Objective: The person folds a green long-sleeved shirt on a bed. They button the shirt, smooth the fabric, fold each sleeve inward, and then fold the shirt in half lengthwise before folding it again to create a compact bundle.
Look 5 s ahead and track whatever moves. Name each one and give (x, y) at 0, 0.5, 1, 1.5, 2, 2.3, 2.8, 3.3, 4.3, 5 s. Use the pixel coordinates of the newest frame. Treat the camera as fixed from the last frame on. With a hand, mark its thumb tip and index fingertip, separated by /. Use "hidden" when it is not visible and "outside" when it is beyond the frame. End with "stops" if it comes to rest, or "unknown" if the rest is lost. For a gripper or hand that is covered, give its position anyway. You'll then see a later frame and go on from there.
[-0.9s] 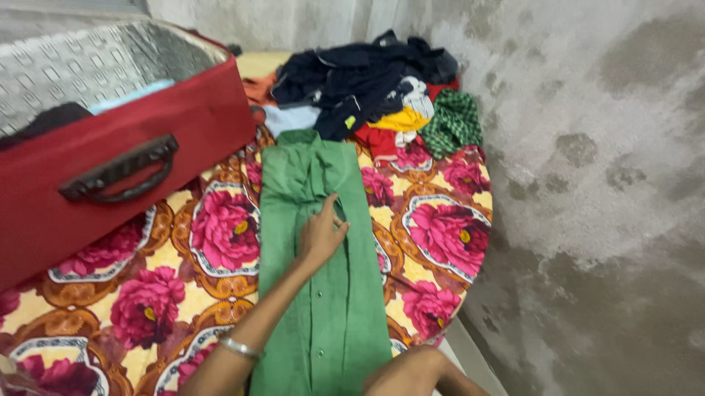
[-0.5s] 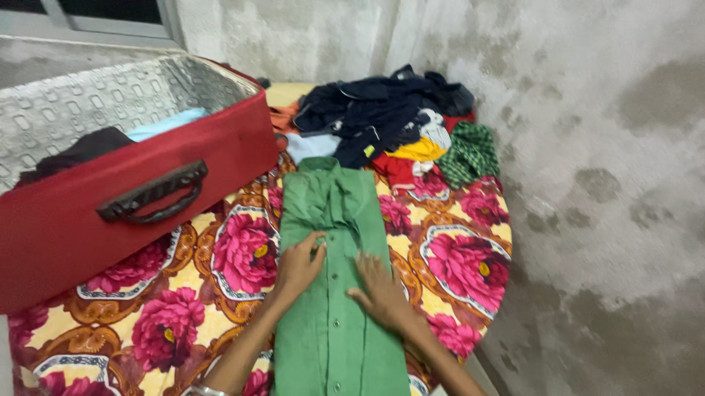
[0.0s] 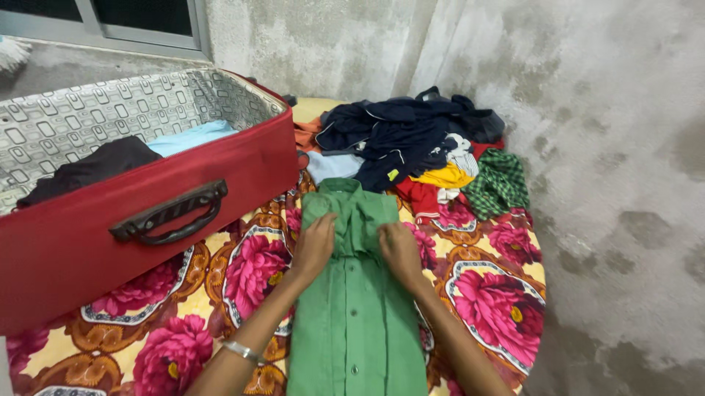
green long-sleeved shirt: (355, 319) (358, 297) (357, 297) (356, 307) (360, 329) (359, 327) (361, 325) (355, 337) (356, 346) (357, 328)
left hand: (332, 227)/(334, 218) (346, 229)/(341, 210) (350, 236)/(341, 205) (348, 227)/(331, 219) (327, 292)/(328, 278) (341, 314)/(328, 280) (338, 316)/(327, 283) outside/(314, 390) outside (295, 388)/(286, 386)
right hand: (379, 236)/(380, 231) (375, 226)/(369, 213) (368, 231)/(365, 212) (364, 230)/(364, 211) (384, 288)/(398, 261) (381, 290)/(395, 262) (377, 302)/(396, 268) outside/(393, 373) outside outside/(422, 388)

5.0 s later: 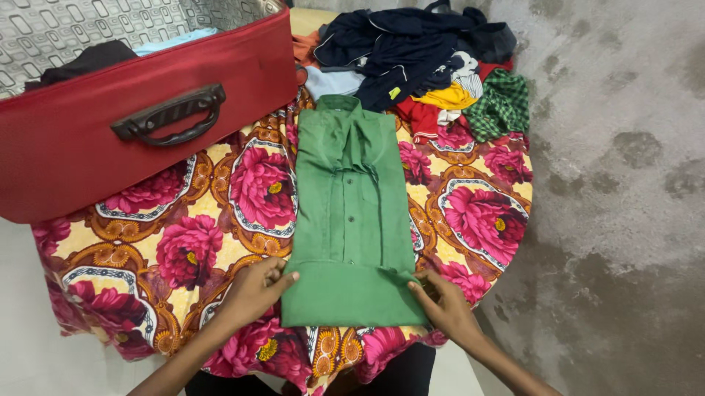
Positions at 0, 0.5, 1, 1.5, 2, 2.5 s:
left hand: (296, 278)/(287, 278) (291, 299)/(282, 272) (288, 298)/(283, 263) (294, 319)/(273, 281) (276, 335)/(278, 319) (292, 319)/(288, 303)
right hand: (410, 288)/(410, 278) (411, 296)/(431, 267) (419, 311)/(443, 266) (411, 333)/(422, 307) (413, 344)/(413, 317) (432, 318)/(425, 310)

